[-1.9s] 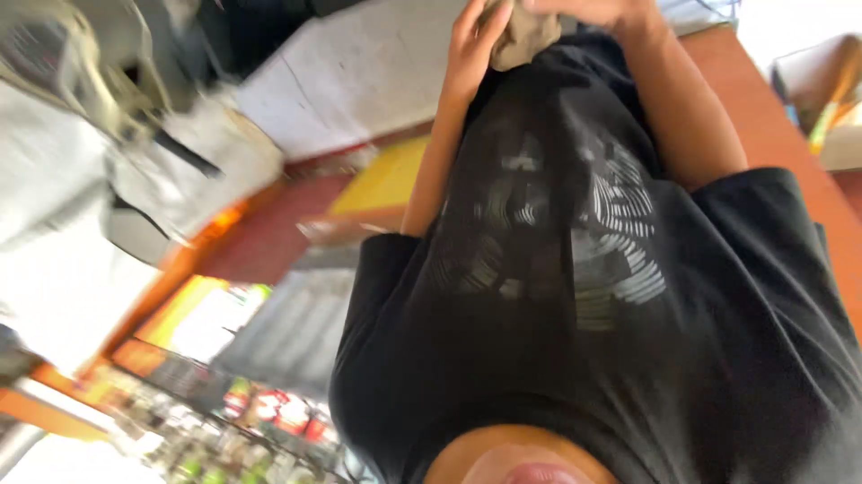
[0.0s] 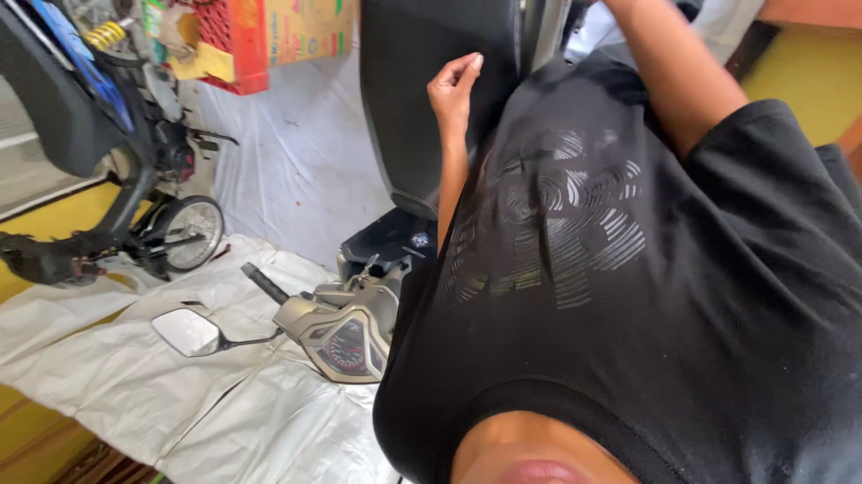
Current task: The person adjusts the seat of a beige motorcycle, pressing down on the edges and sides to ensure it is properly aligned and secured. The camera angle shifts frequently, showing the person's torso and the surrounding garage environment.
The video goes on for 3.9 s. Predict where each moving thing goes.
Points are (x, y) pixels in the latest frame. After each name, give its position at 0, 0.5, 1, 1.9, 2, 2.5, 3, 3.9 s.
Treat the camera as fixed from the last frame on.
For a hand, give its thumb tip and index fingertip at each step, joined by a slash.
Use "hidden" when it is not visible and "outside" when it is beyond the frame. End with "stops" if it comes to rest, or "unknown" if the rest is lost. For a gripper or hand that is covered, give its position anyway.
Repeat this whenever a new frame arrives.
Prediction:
left hand: (477, 58)/(474, 50) (452, 43)/(448, 48) (454, 42)/(455, 49) (486, 77)/(486, 85) (484, 79)/(485, 87) (472, 88)/(473, 94) (456, 91)/(458, 97) (455, 60)/(457, 67)

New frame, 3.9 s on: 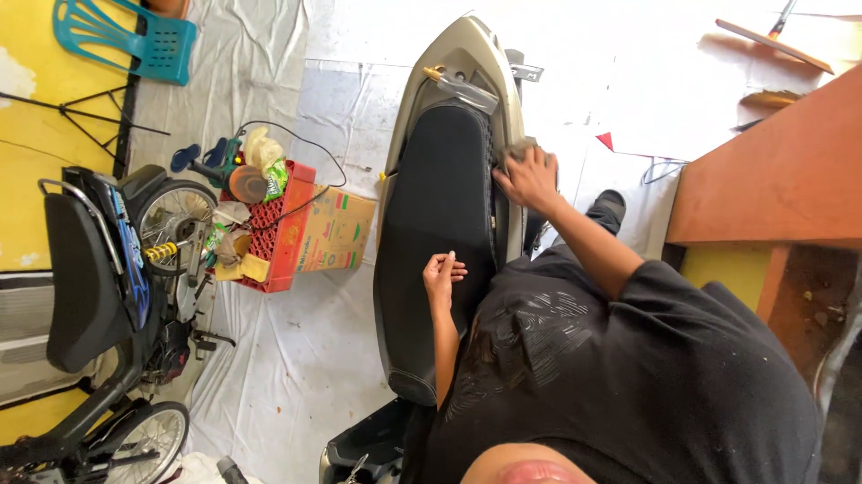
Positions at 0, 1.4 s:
brown cleaning rag: (519, 153) (492, 146)
left hand: (452, 249)/(455, 253) (425, 204)/(425, 201)
right hand: (492, 172)/(505, 154) (474, 189)/(482, 168)

